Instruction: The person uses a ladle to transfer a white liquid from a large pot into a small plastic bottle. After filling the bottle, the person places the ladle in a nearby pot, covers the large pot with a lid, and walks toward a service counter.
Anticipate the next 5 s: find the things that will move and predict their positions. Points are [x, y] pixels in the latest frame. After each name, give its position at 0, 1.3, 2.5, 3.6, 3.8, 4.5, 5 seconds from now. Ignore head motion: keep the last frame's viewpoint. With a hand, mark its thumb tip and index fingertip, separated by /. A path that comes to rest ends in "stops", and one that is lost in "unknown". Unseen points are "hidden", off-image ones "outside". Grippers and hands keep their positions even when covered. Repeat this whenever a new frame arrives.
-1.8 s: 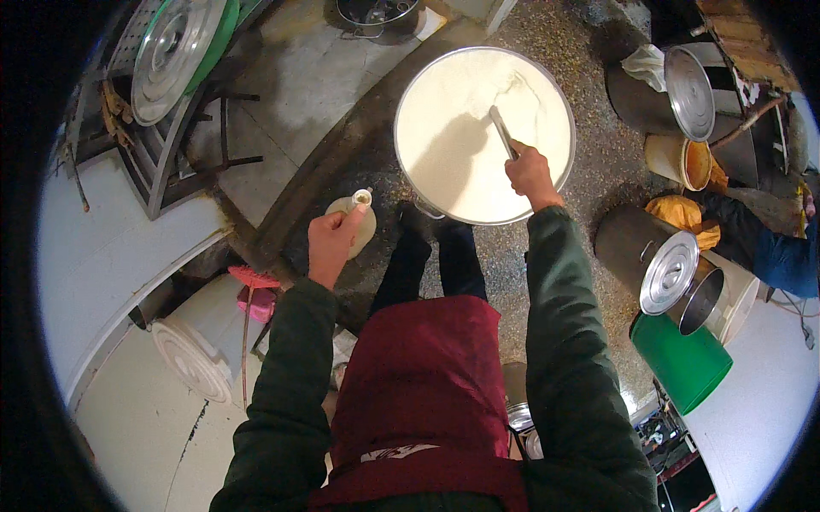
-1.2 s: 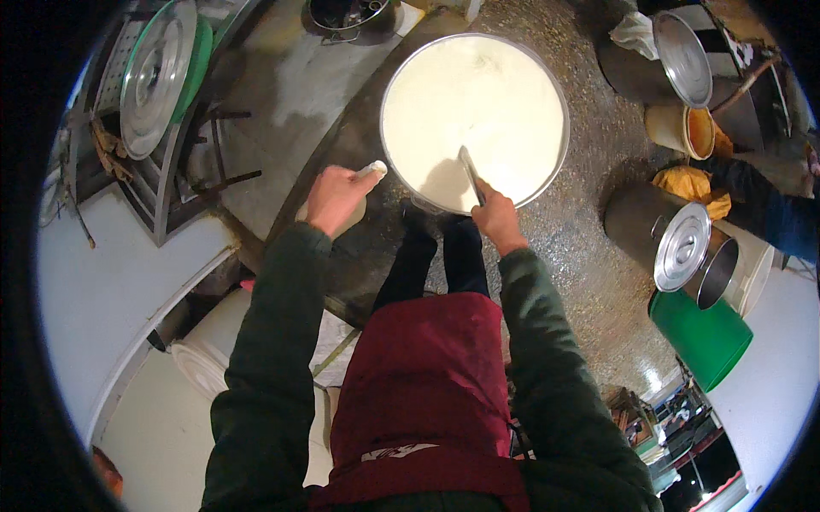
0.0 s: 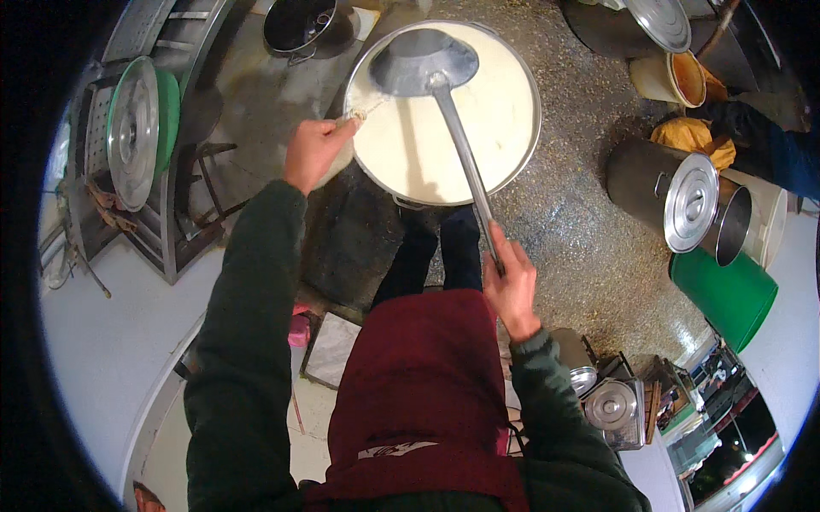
long metal ladle: [455, 128] [446, 145] [455, 140] [449, 120] [447, 145] [442, 209] [452, 166]
translucent plastic bottle with spout: [336, 151] [330, 219] [332, 137] [331, 236] [331, 228] [317, 154] [321, 136]
left hand: [358, 125]/[336, 146] [346, 201]/[335, 216] [369, 105]/[342, 120] [336, 228]/[326, 256] [339, 208]/[331, 229] [399, 152]/[381, 143] [373, 109]/[344, 119]
right hand: [490, 260]/[495, 225] [456, 176]/[454, 153] [492, 276]/[497, 244] [464, 150]/[461, 130] [460, 174]/[455, 152] [473, 307]/[478, 277] [493, 304]/[499, 272]

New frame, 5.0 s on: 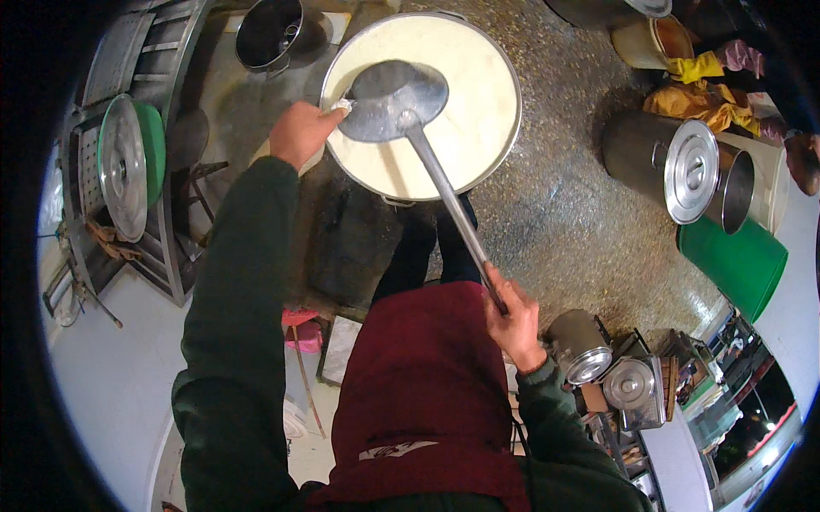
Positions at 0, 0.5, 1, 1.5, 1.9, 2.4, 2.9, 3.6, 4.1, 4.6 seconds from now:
long metal ladle: [429, 160] [416, 100] [420, 101] [422, 152] [432, 210] [432, 198] [433, 119] [426, 100] [430, 132] [438, 203]
translucent plastic bottle with spout: [297, 147] [336, 200] [317, 232] [307, 224] [307, 191] [284, 155] [323, 178] [341, 243] [330, 239] [314, 211]
left hand: [344, 114]/[319, 127] [325, 180]/[325, 210] [312, 219]/[316, 248] [301, 197]/[301, 228] [370, 163]/[350, 168] [370, 137]/[346, 136] [337, 157]/[320, 180] [352, 240]/[339, 264] [341, 231]/[335, 253] [384, 180]/[364, 189]
right hand: [487, 296]/[488, 263] [457, 189]/[458, 157] [442, 130]/[437, 113] [438, 183]/[433, 158] [461, 278]/[463, 245] [480, 317]/[483, 286] [477, 241]/[480, 207] [448, 133]/[445, 112] [444, 155]/[440, 134] [458, 251]/[456, 218]

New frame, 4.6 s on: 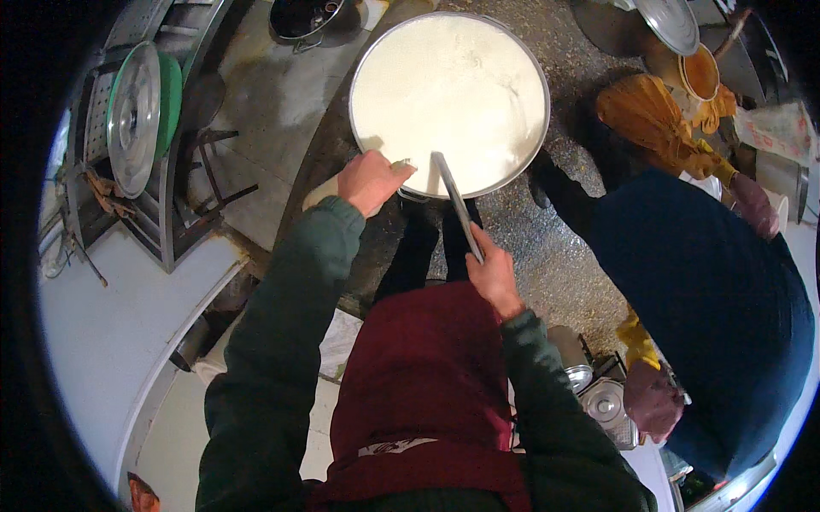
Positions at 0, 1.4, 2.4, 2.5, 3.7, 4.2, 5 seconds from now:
long metal ladle: [457, 202] [461, 99] [452, 148] [454, 167] [477, 131] [460, 88] [458, 125]
translucent plastic bottle with spout: [333, 192] [370, 202] [355, 201] [342, 201] [344, 137] [370, 209] [344, 226]
left hand: [410, 172]/[387, 178] [374, 192]/[360, 221] [373, 178]/[356, 195] [383, 169]/[362, 187] [372, 113]/[345, 135] [376, 201]/[364, 227] [359, 214]/[347, 233]
right hand: [471, 253]/[473, 220] [487, 187]/[491, 157] [466, 180]/[462, 155] [467, 204]/[463, 175] [511, 269]/[519, 236] [488, 165]/[490, 139] [468, 152]/[467, 136]

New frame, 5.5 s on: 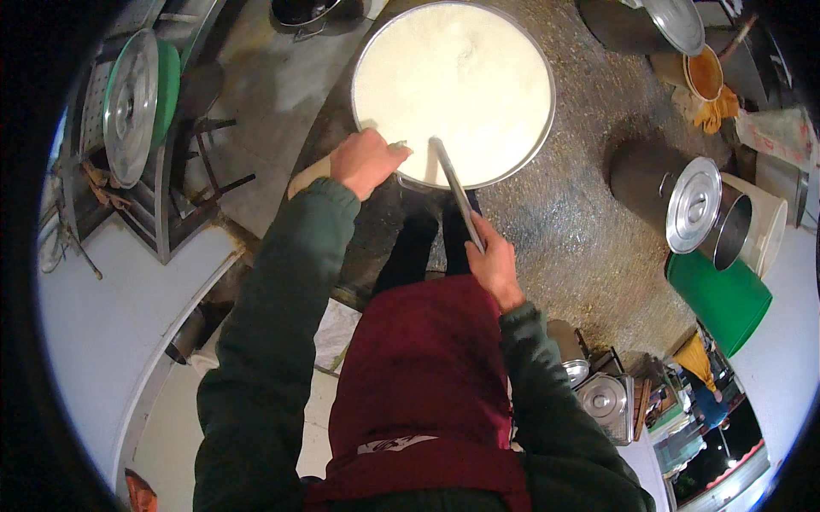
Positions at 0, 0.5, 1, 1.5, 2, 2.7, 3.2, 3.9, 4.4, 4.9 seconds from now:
long metal ladle: [456, 189] [461, 194] [473, 123] [472, 87] [479, 101] [453, 179] [454, 190] [475, 101] [468, 83] [464, 105]
translucent plastic bottle with spout: [320, 177] [316, 119] [328, 125] [366, 196] [347, 209] [338, 186] [315, 128] [344, 143] [355, 204] [329, 208]
left hand: [406, 153]/[380, 157] [407, 125]/[393, 115] [375, 97]/[348, 111] [361, 182]/[355, 212] [344, 213]/[346, 240] [393, 155]/[371, 171] [400, 130]/[392, 123] [354, 125]/[338, 153] [358, 194]/[350, 222] [335, 194]/[329, 219]
right hand: [469, 243]/[475, 213] [494, 312]/[503, 279] [506, 272]/[515, 239] [496, 165]/[503, 138] [491, 132]/[493, 116] [468, 230]/[472, 199] [488, 311]/[498, 278] [499, 231]/[511, 196] [493, 130]/[496, 111] [477, 130]/[475, 116]

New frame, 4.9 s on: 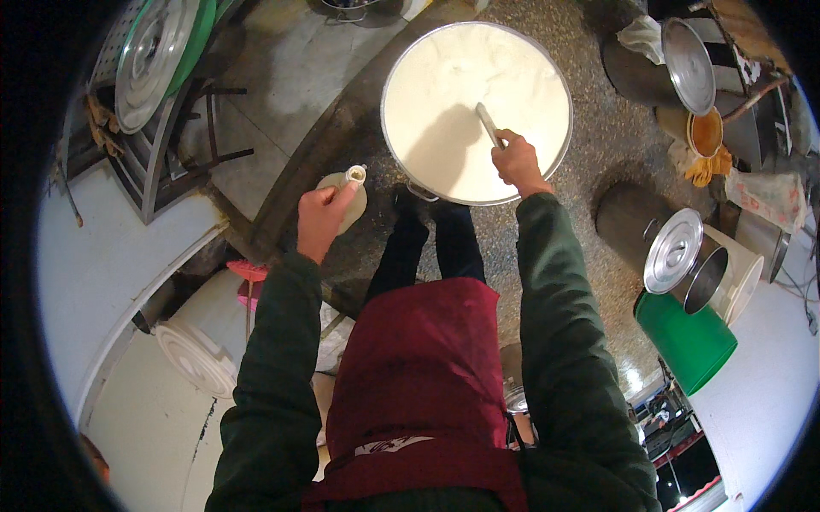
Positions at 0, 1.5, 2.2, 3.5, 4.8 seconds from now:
long metal ladle: [488, 125] [493, 158] [501, 107] [472, 208] [506, 118]
translucent plastic bottle with spout: [343, 198] [356, 102] [382, 179] [348, 142] [404, 173]
left hand: [353, 186]/[340, 210] [431, 94]/[398, 96] [378, 166]/[368, 193] [436, 149]/[417, 143] [408, 146]/[389, 177]
right hand: [497, 151]/[495, 138] [497, 297]/[512, 269] [514, 174]/[519, 151] [480, 270]/[490, 242] [507, 214]/[521, 186]

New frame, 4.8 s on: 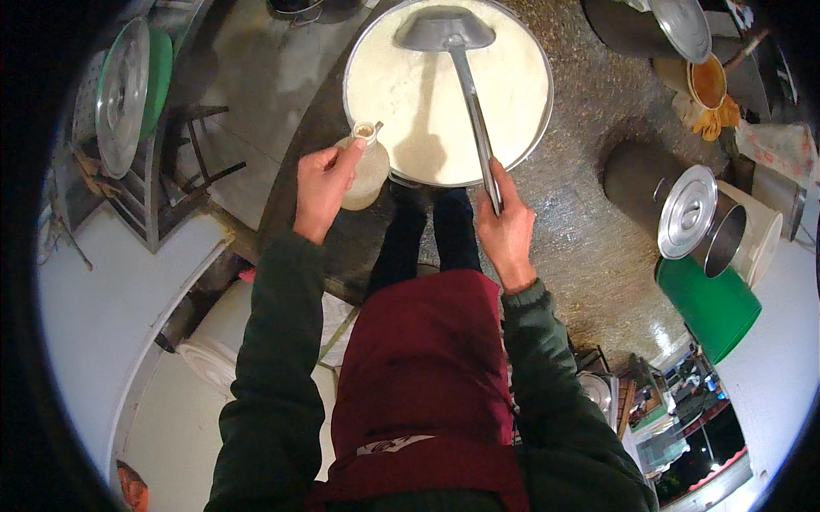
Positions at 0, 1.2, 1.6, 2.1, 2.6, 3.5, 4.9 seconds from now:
long metal ladle: [466, 90] [454, 138] [455, 189] [451, 188] [461, 115] [463, 89] [454, 182]
translucent plastic bottle with spout: [363, 169] [348, 164] [314, 154] [306, 121] [335, 123] [341, 210] [309, 109]
left hand: [361, 141]/[349, 176] [368, 131]/[352, 149] [402, 133]/[383, 133] [397, 115]/[385, 109] [368, 97]/[345, 119] [342, 201]/[341, 230] [396, 119]/[387, 113]
right hand: [484, 194]/[495, 162] [464, 168]/[463, 145] [475, 252]/[480, 218] [492, 310]/[498, 279] [505, 269]/[513, 236] [481, 125]/[480, 103] [490, 304]/[498, 272]

